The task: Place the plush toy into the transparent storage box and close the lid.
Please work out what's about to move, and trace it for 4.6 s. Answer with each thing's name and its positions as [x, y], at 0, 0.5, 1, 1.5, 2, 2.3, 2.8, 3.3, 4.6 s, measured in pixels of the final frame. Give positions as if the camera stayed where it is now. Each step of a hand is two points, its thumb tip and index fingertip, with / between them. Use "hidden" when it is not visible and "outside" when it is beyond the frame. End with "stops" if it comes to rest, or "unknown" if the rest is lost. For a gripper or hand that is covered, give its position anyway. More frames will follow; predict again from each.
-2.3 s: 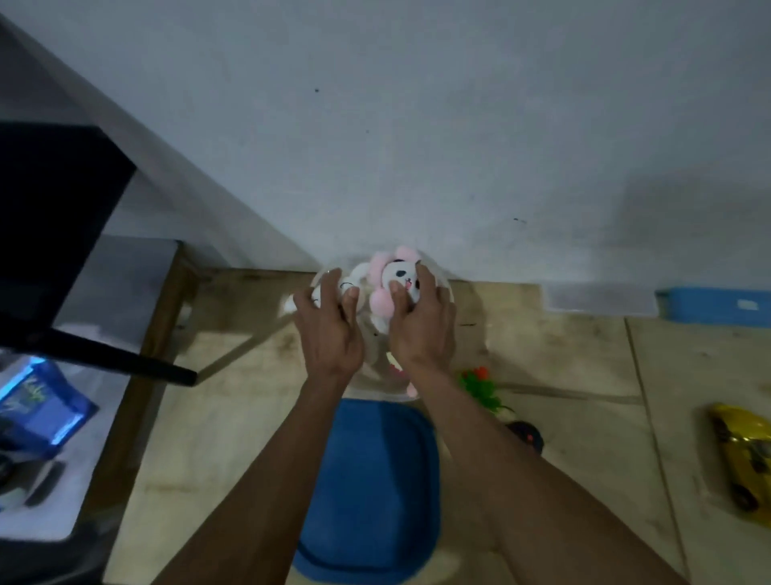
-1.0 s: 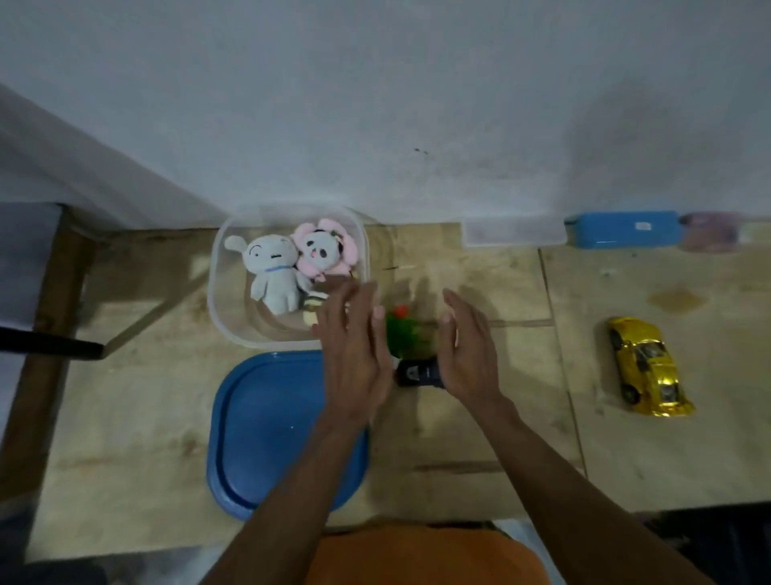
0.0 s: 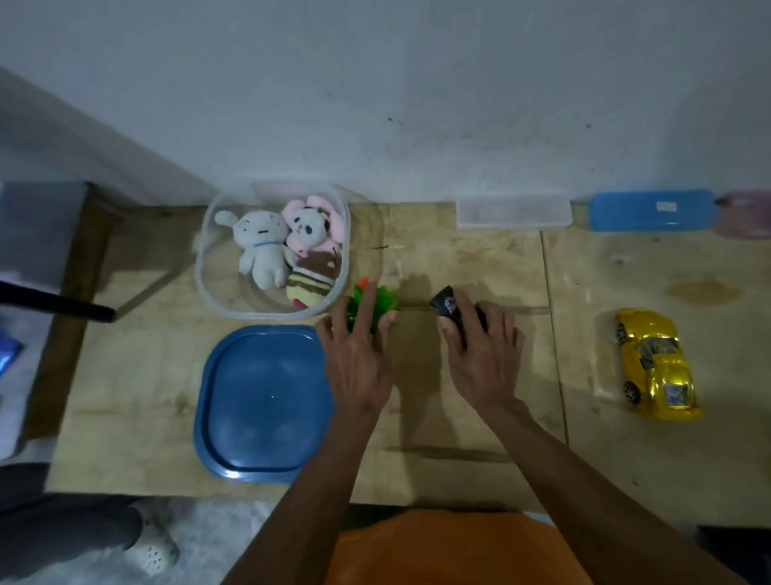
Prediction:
blue plastic lid: [270, 402] [270, 402] [270, 402] [270, 402] [268, 402] [266, 415] [226, 385] [267, 252] [271, 246]
small potted artificial plant: [367, 309] [228, 236] [263, 252] [259, 273] [259, 273] [259, 273] [259, 273] hidden hidden
black remote control: [455, 309] [280, 211] [275, 217] [287, 230] [287, 230] [287, 230] [287, 230] hidden hidden
left hand: [386, 310]/[371, 284] [238, 232]/[222, 212] [249, 240]/[239, 226] [219, 225]/[220, 213] [212, 390]/[186, 377] [226, 402]/[191, 384] [184, 371]/[139, 343] [230, 242]/[191, 223] [255, 240]/[219, 207]
right hand: [449, 317]/[461, 291] [271, 213]/[292, 190] [273, 217]/[285, 199] [277, 213]/[287, 194] [329, 385]/[344, 355] [311, 399]/[336, 371] [275, 373]/[316, 348] [310, 238]/[339, 220] [286, 237]/[328, 201]

